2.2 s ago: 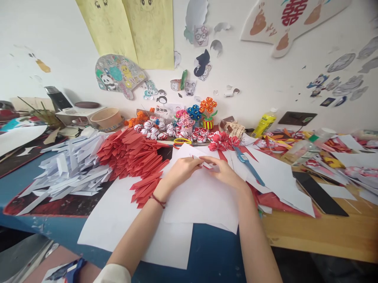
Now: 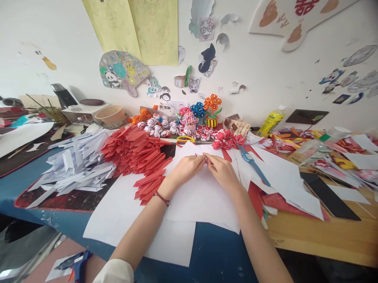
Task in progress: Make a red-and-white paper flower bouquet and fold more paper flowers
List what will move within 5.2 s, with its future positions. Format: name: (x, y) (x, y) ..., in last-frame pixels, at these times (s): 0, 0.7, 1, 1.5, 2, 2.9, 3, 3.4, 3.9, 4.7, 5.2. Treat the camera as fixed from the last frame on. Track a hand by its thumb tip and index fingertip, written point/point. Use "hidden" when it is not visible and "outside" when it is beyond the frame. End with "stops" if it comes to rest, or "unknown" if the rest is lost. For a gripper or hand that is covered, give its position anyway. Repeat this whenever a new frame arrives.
left hand: (203, 162)/(203, 162) (200, 166)/(201, 166) (204, 170)/(201, 172) (203, 167)/(203, 168) (202, 162)/(203, 163) (204, 160)/(203, 162) (206, 161)/(204, 164) (204, 157)/(203, 160) (203, 155)/(203, 159) (200, 151)/(199, 155) (199, 149)/(197, 156)
right hand: (209, 161)/(202, 153) (210, 165)/(206, 169) (211, 169)/(207, 174) (212, 166)/(208, 169) (210, 162)/(208, 164) (209, 159)/(209, 164) (210, 159)/(209, 165) (209, 158)/(210, 154) (207, 162)/(207, 161) stops

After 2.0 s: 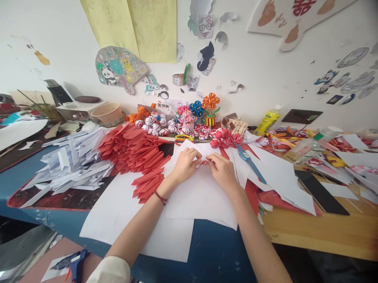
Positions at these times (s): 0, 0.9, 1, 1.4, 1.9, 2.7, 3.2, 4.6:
red-and-white folded paper flower: (204, 161) (203, 164) (203, 166) (202, 159) (201, 161) (200, 155) (199, 155) (203, 161)
left hand: (200, 160)/(201, 161) (203, 158)/(201, 160) (205, 159)/(203, 162) (202, 155)/(201, 158) (201, 153)/(202, 158) (199, 149)/(198, 153) (198, 147)/(196, 154) (204, 159)/(205, 157)
right hand: (209, 161)/(206, 163) (208, 157)/(207, 162) (209, 157)/(207, 163) (208, 156)/(209, 153) (205, 160)/(205, 159) stops

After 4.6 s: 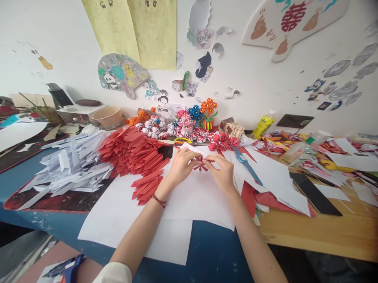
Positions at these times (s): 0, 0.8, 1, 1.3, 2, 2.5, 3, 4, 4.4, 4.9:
left hand: (202, 161)/(203, 159) (200, 161)/(203, 160) (198, 161)/(200, 160) (200, 160)/(202, 161) (196, 166)/(199, 169) (198, 164)/(203, 166) (203, 163)/(201, 164) (199, 159)/(197, 162) (194, 157)/(193, 161) (200, 164)/(194, 166)
right hand: (205, 160)/(204, 162) (207, 160)/(204, 161) (206, 161)/(203, 161) (207, 162)/(204, 162) (206, 166)/(202, 170) (210, 165)/(205, 166) (210, 164)/(206, 165) (201, 167)/(204, 172) stops

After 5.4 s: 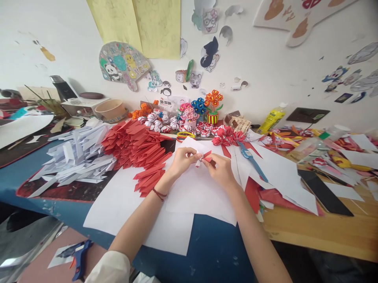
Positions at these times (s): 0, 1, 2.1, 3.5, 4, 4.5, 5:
left hand: (202, 153)/(198, 160) (203, 156)/(200, 159) (203, 155)/(202, 159) (202, 164)/(200, 165) (200, 164)/(197, 162) (199, 166)/(201, 161) (202, 158)/(205, 157)
right hand: (204, 160)/(206, 165) (207, 155)/(207, 164) (205, 160)/(205, 166) (210, 158)/(211, 159) (210, 158)/(207, 153) (210, 160)/(206, 159) (206, 160)/(204, 156)

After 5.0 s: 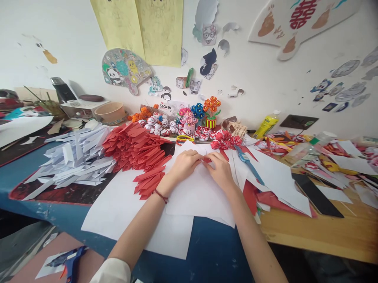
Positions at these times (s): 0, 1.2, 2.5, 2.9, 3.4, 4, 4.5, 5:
red-and-white folded paper flower: (203, 159) (205, 158) (203, 162) (206, 161) (209, 162) (212, 160) (209, 163) (205, 157)
left hand: (202, 161)/(204, 160) (204, 160)/(206, 152) (200, 164)/(201, 166) (204, 161)/(203, 163) (207, 163)/(205, 162) (208, 163)/(207, 162) (206, 163)/(205, 164) (203, 156)/(202, 157)
right hand: (205, 162)/(203, 159) (209, 160)/(205, 159) (208, 164)/(205, 168) (210, 161)/(208, 162) (214, 161)/(211, 163) (215, 158)/(213, 161) (213, 158)/(211, 162) (205, 160)/(208, 158)

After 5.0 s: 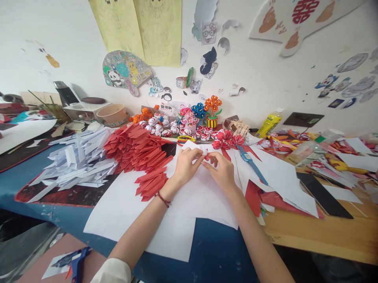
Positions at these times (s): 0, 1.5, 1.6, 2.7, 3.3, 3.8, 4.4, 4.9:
right hand: (206, 160)/(209, 158) (215, 153)/(214, 156) (214, 154)/(212, 157) (216, 155)/(215, 155) (208, 159)/(206, 160) (209, 160)/(206, 158) (208, 161)/(205, 160) (211, 162)/(208, 162)

